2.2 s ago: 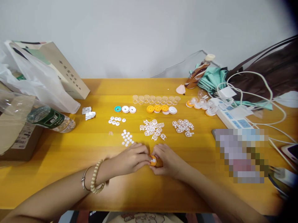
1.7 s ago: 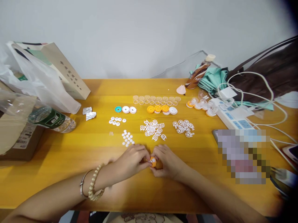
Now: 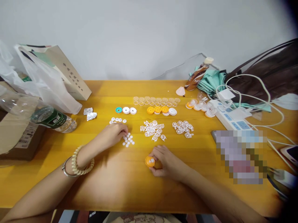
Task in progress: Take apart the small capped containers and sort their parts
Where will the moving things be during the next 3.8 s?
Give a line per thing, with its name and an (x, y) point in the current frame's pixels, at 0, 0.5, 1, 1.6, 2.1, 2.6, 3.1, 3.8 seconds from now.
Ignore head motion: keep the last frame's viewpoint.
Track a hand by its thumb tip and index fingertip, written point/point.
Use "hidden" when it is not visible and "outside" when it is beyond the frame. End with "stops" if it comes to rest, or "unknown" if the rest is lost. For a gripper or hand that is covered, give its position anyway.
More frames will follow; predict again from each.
left hand: (125, 132)/(128, 135) (152, 163)/(149, 161) (151, 163)/(149, 161) (142, 149)/(140, 150) (128, 137)/(126, 141) (146, 160)/(144, 160) stops
right hand: (153, 166)/(152, 161) (146, 167)/(154, 161) (146, 166)/(154, 161) (146, 169)/(152, 160) (147, 168)/(152, 160) (147, 167)/(153, 160) stops

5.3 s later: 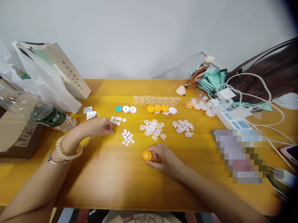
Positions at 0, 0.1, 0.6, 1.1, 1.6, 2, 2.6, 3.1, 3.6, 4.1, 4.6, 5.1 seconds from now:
orange round cap: (147, 155) (146, 152) (143, 145) (146, 142) (136, 124) (134, 109) stops
small white disc: hidden hidden hidden hidden (142, 143) (142, 143) (142, 143) (135, 135) (129, 127) (123, 120) (124, 120) hidden
orange round cap: (189, 103) (189, 103) (189, 103) (189, 103) (189, 103) (189, 103) (189, 103) (189, 103) (189, 103) (189, 104) (174, 113) (146, 146)
clear plastic dome cup: (194, 101) (194, 101) (194, 101) (194, 101) (194, 101) (194, 101) (194, 101) (194, 101) (194, 101) (193, 102) (180, 109) (151, 142)
white round base: hidden hidden hidden hidden hidden hidden hidden hidden hidden hidden (172, 114) (145, 149)
left hand: (111, 132)/(109, 133) (111, 132)/(109, 133) (123, 135)/(122, 136) (140, 147)/(141, 145) (133, 125)/(134, 126) (130, 109)/(131, 112) (132, 109)/(132, 112) (144, 144)/(143, 144) (143, 144)/(143, 148) (122, 120)/(125, 121) (127, 123)/(130, 121) (153, 151)/(154, 145)
right hand: (147, 161)/(148, 155) (147, 158)/(146, 153) (145, 149)/(145, 144) (145, 148)/(144, 139) (145, 149)/(145, 141) (147, 147)/(145, 143) (146, 147)/(145, 143) (151, 143)/(151, 144) (197, 102)/(203, 94) (190, 101)/(194, 101) (177, 110)/(181, 108) (147, 144)/(153, 139)

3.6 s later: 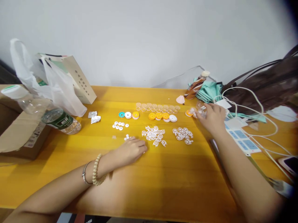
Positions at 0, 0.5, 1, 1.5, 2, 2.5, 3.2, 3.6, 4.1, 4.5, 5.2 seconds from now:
small white disc: (132, 133) (126, 126) (127, 125) hidden hidden hidden hidden hidden hidden hidden hidden
orange round cap: (189, 113) (188, 113) (175, 121) (149, 151) (148, 151) (148, 149) (147, 153) (147, 152) (144, 156) stops
clear plastic dome cup: (193, 110) (192, 111) (180, 118) (154, 147) (152, 145) (149, 143) (146, 145) (146, 145) (141, 148) (135, 128) (128, 104)
white round base: hidden hidden (173, 121) (147, 154) (146, 154) (148, 153) (146, 156) (146, 155) hidden hidden hidden
white lattice plastic piece: hidden hidden hidden hidden (151, 147) (149, 144) (146, 147) (146, 147) (143, 150) (143, 154) (143, 151)
left hand: (145, 150)/(144, 153) (125, 126)/(128, 127) (130, 128)/(133, 127) (155, 156)/(155, 151) (155, 157)/(154, 156) (151, 154)/(150, 132) (146, 148)/(153, 137) (144, 152)/(153, 137) (145, 155)/(148, 151) (141, 160)/(156, 154) (130, 106)/(130, 102)
right hand: (196, 111)/(202, 104) (189, 110)/(193, 110) (178, 117)/(181, 116) (149, 149)/(155, 145) (154, 152)/(152, 139) (151, 147)/(144, 144) (149, 151)/(148, 143) (148, 153)/(149, 144) (143, 161)/(148, 147) (142, 161)/(146, 147) (141, 160)/(143, 152)

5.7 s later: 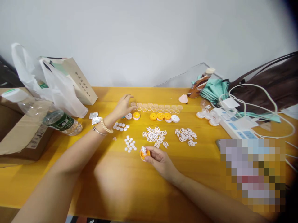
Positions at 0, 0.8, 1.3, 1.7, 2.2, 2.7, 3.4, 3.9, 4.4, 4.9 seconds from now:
orange round cap: (145, 155) (147, 160) (141, 169) (145, 171) stops
white lattice plastic piece: (143, 150) (139, 141) (135, 134) (145, 129) (153, 148) (158, 145) (154, 143) (154, 144) (156, 141) (155, 144)
left hand: (136, 107)/(135, 99) (137, 155)/(145, 157) (136, 138)/(144, 132) (148, 132)/(155, 122) (150, 151)/(160, 139) (156, 146)/(157, 144) (150, 140)/(153, 140) (152, 139)/(154, 144) (154, 141)/(156, 140) (153, 148)/(156, 144)
right hand: (145, 158)/(142, 151) (143, 163)/(142, 156) (139, 176)/(140, 171) (145, 175)/(143, 168) (156, 150)/(155, 144) (160, 146)/(160, 143) (157, 145)/(153, 141) (158, 144)/(157, 137) (156, 146)/(155, 140) (156, 148)/(154, 144)

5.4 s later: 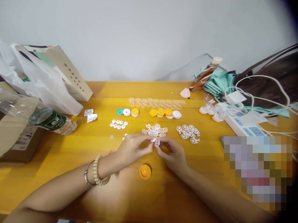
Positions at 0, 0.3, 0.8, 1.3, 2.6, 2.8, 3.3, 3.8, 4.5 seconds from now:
white lattice plastic piece: (155, 141) (152, 139) (146, 132) (150, 140) (156, 143) (156, 140) (155, 137) (150, 135) (151, 134)
white lattice plastic piece: (157, 142) (156, 142) (159, 129) (156, 140) (159, 143) (159, 141) (159, 141) (163, 145) (156, 133)
left hand: (152, 145)/(157, 139) (150, 141)/(155, 137) (145, 129)/(147, 129) (149, 137)/(153, 137) (155, 142)/(155, 144) (154, 141)/(153, 143) (156, 143)/(158, 134) (152, 140)/(153, 139) (152, 138)/(154, 134)
right hand: (156, 146)/(154, 141) (158, 144)/(154, 139) (161, 132)/(156, 130) (155, 142)/(154, 136) (163, 140)/(159, 138) (158, 147)/(159, 135) (159, 144)/(158, 139) (160, 145)/(160, 144) (159, 135)/(155, 131)

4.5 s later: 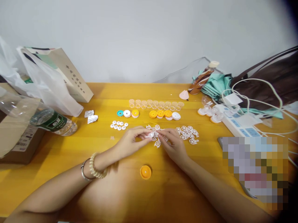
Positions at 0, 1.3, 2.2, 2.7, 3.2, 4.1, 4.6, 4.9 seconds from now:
orange round cap: (146, 172) (145, 172) (149, 160) (166, 139) (189, 115) (182, 117) stops
white round base: hidden hidden (149, 165) (149, 160) (150, 162) (151, 157) (152, 153) (152, 156)
white lattice plastic piece: (156, 134) (185, 128) hidden hidden hidden hidden hidden hidden
left hand: (152, 139)/(154, 134) (146, 179)/(149, 166) (151, 168)/(149, 161) (149, 166)/(152, 159) (149, 169)/(156, 162) (148, 164)/(152, 152) (149, 161)/(153, 154) (149, 158)/(151, 155)
right hand: (159, 136)/(155, 132) (184, 126)/(186, 129) (150, 167)/(152, 163) (165, 142)/(166, 136) (187, 118)/(190, 117) (151, 166)/(150, 153) (150, 162)/(152, 151) (150, 165)/(150, 154)

